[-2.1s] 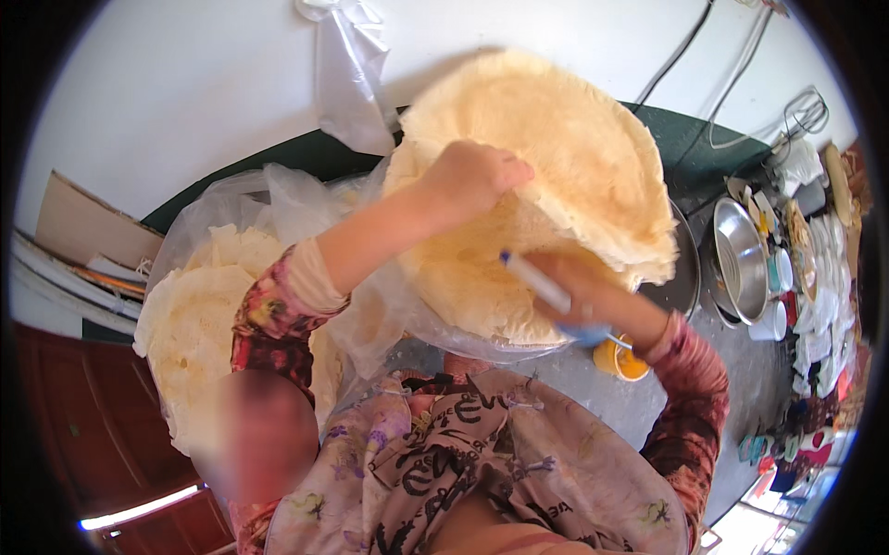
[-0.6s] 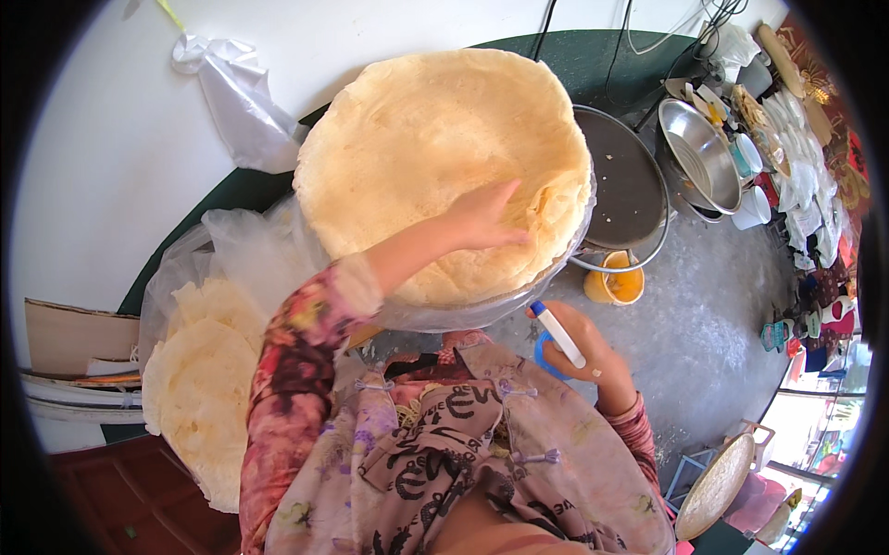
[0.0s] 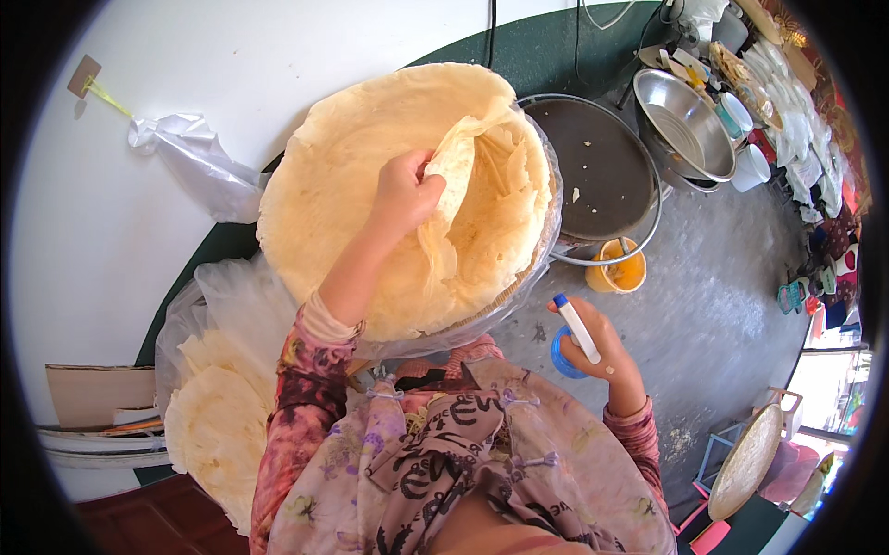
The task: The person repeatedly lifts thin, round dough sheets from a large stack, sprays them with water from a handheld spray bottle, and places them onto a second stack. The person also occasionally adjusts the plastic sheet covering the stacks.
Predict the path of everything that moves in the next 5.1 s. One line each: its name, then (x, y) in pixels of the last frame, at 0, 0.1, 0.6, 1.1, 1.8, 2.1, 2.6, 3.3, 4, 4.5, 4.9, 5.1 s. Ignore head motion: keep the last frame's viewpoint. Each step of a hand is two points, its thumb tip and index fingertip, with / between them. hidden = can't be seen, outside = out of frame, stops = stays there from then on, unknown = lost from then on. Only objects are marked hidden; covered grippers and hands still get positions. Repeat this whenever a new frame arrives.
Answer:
blue spray bottle with white trigger head: (571, 344) (567, 342) (596, 287) (535, 148) (487, 135) (506, 81) (572, 81) (452, 214) (329, 357) (322, 353) stops
thin round dough sheet: (389, 187) (387, 189) (393, 176) (355, 152) (346, 170) (394, 193) (377, 210) (359, 230) stops
thin round dough sheet: (222, 437) (222, 437) (222, 437) (222, 437) (222, 437) (222, 437) (222, 437) (222, 437) (222, 437) (222, 437) (235, 463) (229, 471)
left hand: (444, 178)/(447, 163) (452, 199)/(455, 180) (390, 177)/(397, 162) (341, 192)/(341, 166) (349, 235)/(334, 197) (478, 274)/(487, 243) (492, 264)/(480, 215) (332, 206)/(308, 168) (306, 424)/(280, 407) (259, 523)/(255, 543) (266, 526)/(261, 537) (247, 529)/(242, 536)
right hand: (570, 338)/(556, 307) (566, 334)/(550, 304) (591, 274)/(589, 237) (519, 108)/(499, 91) (479, 90)/(474, 92) (485, 79)/(481, 83) (556, 30)/(557, 21) (492, 167)/(463, 109) (348, 341)/(332, 323) (422, 393)/(404, 375) (310, 502)/(265, 492) (307, 528)/(256, 509)

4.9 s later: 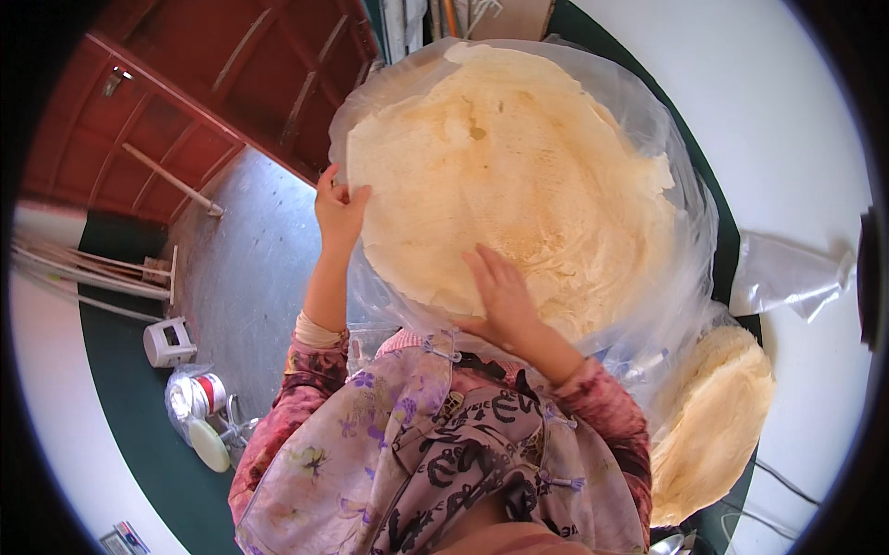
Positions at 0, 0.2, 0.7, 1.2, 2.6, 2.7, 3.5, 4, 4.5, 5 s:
thin round dough sheet: (507, 191) (510, 193) (547, 163) (739, 194) (696, 429) (697, 429) (695, 434) (695, 434) (702, 446) (707, 440)
left hand: (367, 188)/(338, 166) (381, 177)/(351, 150) (585, 221)/(561, 140) (603, 254)/(588, 241) (631, 480)/(649, 470) (628, 480)/(647, 470) (726, 420)/(747, 401) (722, 418)/(741, 396) (678, 480)/(687, 469) (687, 476)/(683, 470)
right hand: (461, 319)/(474, 249) (408, 301)/(441, 224) (562, 196)/(569, 170) unknown

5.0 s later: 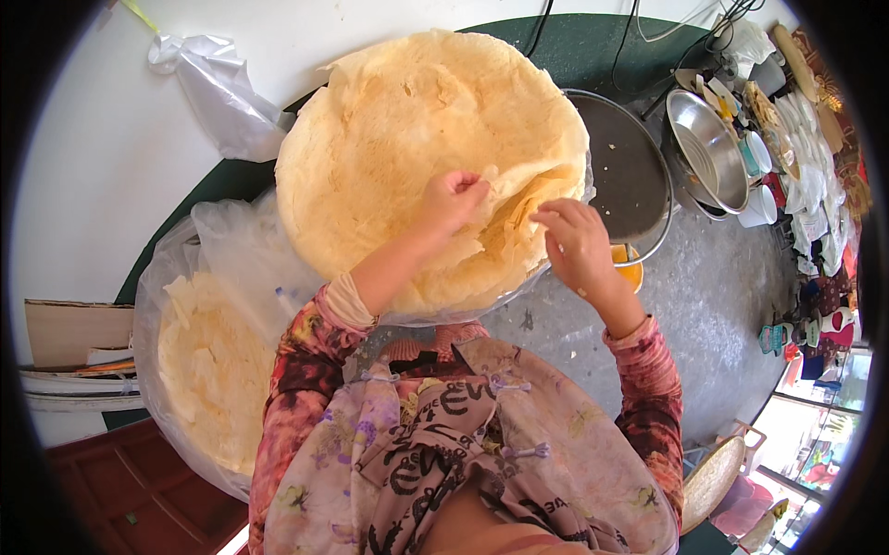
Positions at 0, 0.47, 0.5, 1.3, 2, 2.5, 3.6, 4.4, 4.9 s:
thin round dough sheet: (428, 160) (425, 158) (425, 159) (423, 174) (410, 175) (410, 175) (410, 175) hidden hidden
thin round dough sheet: (211, 368) (211, 368) (211, 368) (211, 368) (211, 368) (211, 368) (186, 393) (300, 60) (438, 189)
left hand: (486, 181)/(484, 185) (481, 186)/(489, 192) (483, 189)/(491, 195) (483, 298)/(483, 251) (411, 281)/(387, 214) (384, 278)/(350, 225) (237, 456)/(229, 460) (191, 291)/(199, 266) (314, 234)/(304, 217)
right hand: (548, 241)/(529, 217) (546, 251)/(526, 239) (546, 252)/(528, 241) (549, 242)/(552, 235) (570, 206)/(588, 167) (511, 224)/(503, 175) (167, 404)/(174, 396) outside (583, 140)/(580, 119)

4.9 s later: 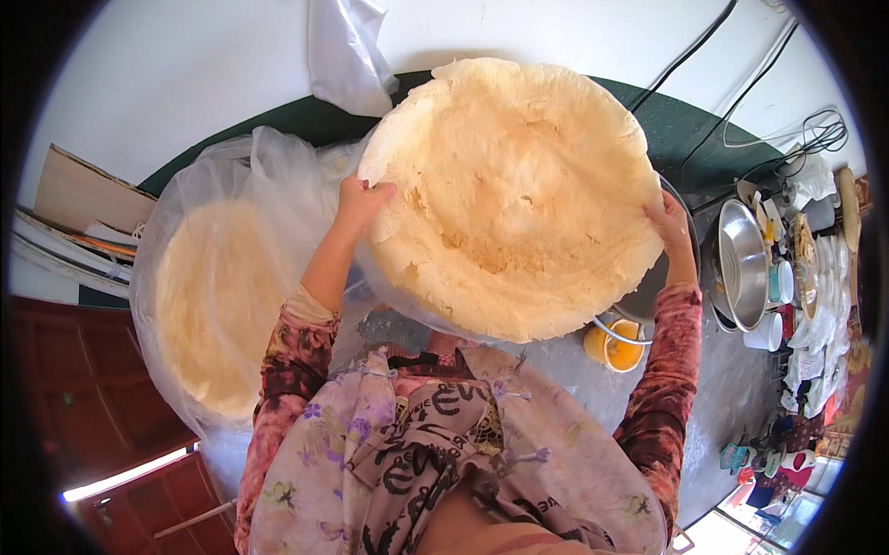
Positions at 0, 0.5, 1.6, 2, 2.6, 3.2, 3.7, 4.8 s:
blue spray bottle with white trigger head: (349, 258) (349, 258) (349, 258) (349, 258) (349, 258) (351, 257) (352, 255) (661, 306)
large translucent plastic cover sheet: (271, 236) (271, 236) (271, 236) (271, 236) (271, 236) (271, 236) (297, 234) (287, 190)
left hand: (392, 190)/(386, 172) (460, 167)/(449, 123) (439, 185)/(408, 145) (452, 185)/(427, 141) (469, 317)/(491, 266) (388, 273)/(377, 226) (279, 261)/(281, 252) (555, 130)/(577, 121)
right hand: (643, 205)/(646, 187) (543, 134)/(536, 106) unknown

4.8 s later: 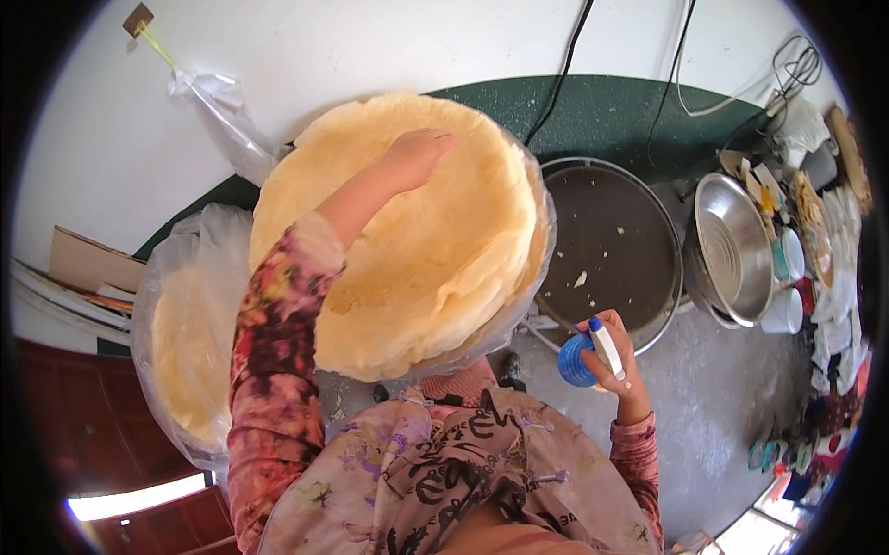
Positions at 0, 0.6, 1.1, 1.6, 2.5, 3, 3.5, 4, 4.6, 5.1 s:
blue spray bottle with white trigger head: (585, 357) (607, 258) (578, 203) (566, 187) (577, 177) (577, 174) (623, 220) (623, 236) (619, 234) (609, 224)
thin round dough sheet: (396, 236) (391, 233) (390, 233) (391, 232) (391, 230) (387, 235) (372, 253) (376, 250) (391, 244) (396, 246)
left hand: (433, 159)/(459, 140) (433, 115)/(448, 113) (399, 143)/(405, 136) (408, 159)/(411, 156) (391, 134)/(396, 133) (404, 127)/(410, 107) (404, 145)/(371, 131) (349, 125)/(337, 103) (339, 153)/(332, 128) (354, 163)/(356, 142)
right hand: (586, 356)/(583, 330) (609, 248)/(592, 221) (571, 175)/(545, 155) (545, 157)/(526, 154) (565, 146)/(543, 138) (565, 145)/(548, 138) (616, 206)/(600, 198) (618, 228)/(602, 219) (613, 227)/(598, 219) (605, 216)/(590, 206)

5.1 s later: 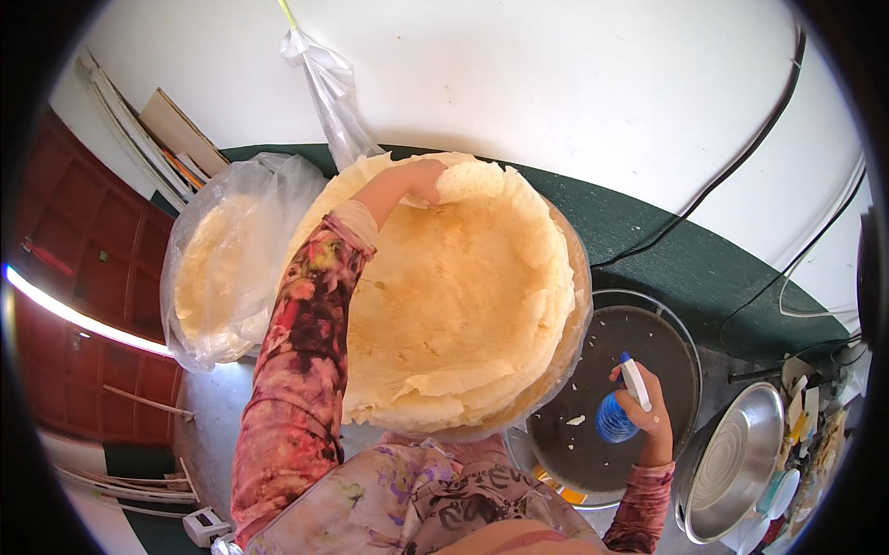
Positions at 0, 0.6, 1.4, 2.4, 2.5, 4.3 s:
blue spray bottle with white trigger head: (620, 408) (612, 410) (602, 442) (546, 437) (528, 446) (270, 343)
left hand: (433, 203)/(447, 180) (441, 176)/(449, 153) (462, 429)/(497, 367) (362, 367)/(368, 326) (358, 370)/(362, 332) (257, 340)/(250, 319)
right hand: (622, 398)/(617, 379) (613, 397)/(609, 378) (603, 433)/(601, 412) (555, 421)/(542, 390) (527, 439)/(512, 404) (269, 343)/(264, 330)

